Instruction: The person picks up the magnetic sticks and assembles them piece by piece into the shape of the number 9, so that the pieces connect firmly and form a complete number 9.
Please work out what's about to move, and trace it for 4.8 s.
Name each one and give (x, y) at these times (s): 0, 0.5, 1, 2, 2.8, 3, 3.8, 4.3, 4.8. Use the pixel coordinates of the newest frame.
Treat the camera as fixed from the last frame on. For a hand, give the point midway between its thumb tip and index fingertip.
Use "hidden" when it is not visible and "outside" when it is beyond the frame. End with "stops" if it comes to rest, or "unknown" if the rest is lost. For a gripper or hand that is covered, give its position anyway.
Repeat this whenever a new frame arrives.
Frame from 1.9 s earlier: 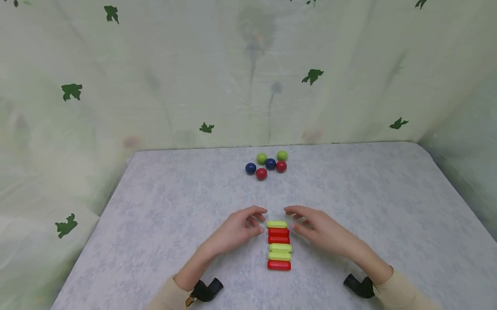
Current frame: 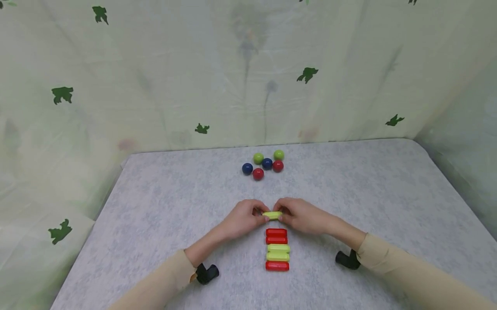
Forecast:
yellow-green magnetic stick: (273, 215) (270, 197) (269, 188) stops
red magnetic ball: (278, 166) (278, 166) (278, 166) (278, 166) (277, 166) (278, 167) (285, 183) stops
left hand: (262, 216) (260, 197) (254, 186) stops
right hand: (269, 217) (267, 198) (266, 188) (269, 184) (269, 167) (269, 169) (276, 184) stops

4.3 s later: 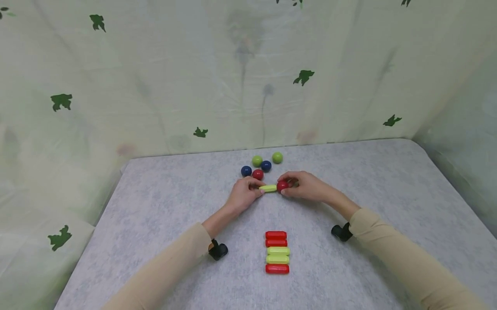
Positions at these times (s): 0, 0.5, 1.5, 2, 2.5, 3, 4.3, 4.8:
red magnetic ball: (258, 174) (258, 174) (258, 174) (257, 175) (254, 181) (252, 184) stops
left hand: (257, 188) (256, 188) (251, 174) (251, 175) (248, 181) (245, 185) stops

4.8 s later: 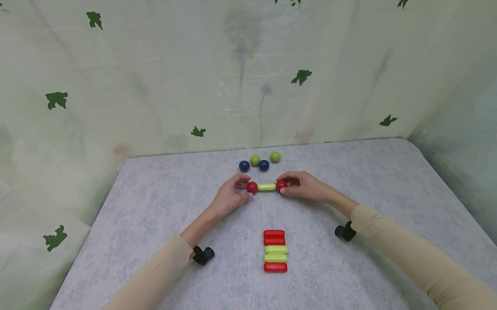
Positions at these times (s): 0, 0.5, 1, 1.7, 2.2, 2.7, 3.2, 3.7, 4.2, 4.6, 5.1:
red magnetic stick: (274, 233) (274, 233) (274, 233) (274, 232) (267, 217) (255, 206) (251, 201) stops
left hand: (245, 186) (268, 221) (271, 233) (270, 232) (263, 218) (249, 203) (244, 196) (244, 196) (239, 192) (232, 182) (232, 168)

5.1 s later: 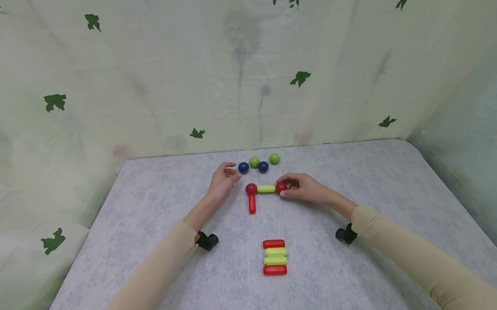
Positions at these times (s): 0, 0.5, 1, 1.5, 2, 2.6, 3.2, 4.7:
blue magnetic ball: (243, 168) (244, 168) (240, 170) (234, 181) (239, 201) (246, 215) stops
left hand: (231, 170) (238, 167) (235, 169) (229, 181) (233, 200) (240, 215) stops
right hand: (271, 189) (271, 189) (271, 188) (270, 188) (271, 188) (271, 188) (271, 188) (253, 198)

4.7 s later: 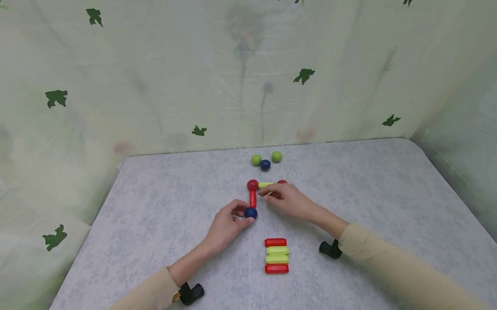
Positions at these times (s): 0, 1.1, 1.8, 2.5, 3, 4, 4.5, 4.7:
right hand: (255, 197) (248, 202) (246, 202) (245, 202) (243, 203) (260, 214) (268, 240) (269, 243)

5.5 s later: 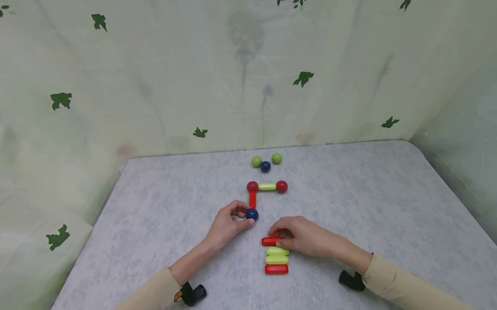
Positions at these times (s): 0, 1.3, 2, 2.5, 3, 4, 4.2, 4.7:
red magnetic stick: (272, 241) (275, 212) (268, 214) stops
yellow-green magnetic stick: (277, 251) (277, 251) (277, 251) (277, 251) (277, 251) (278, 248) (281, 245) (288, 224)
right hand: (266, 241) (267, 214) (261, 214) (268, 215) (268, 247) (266, 247) (270, 246) (278, 223)

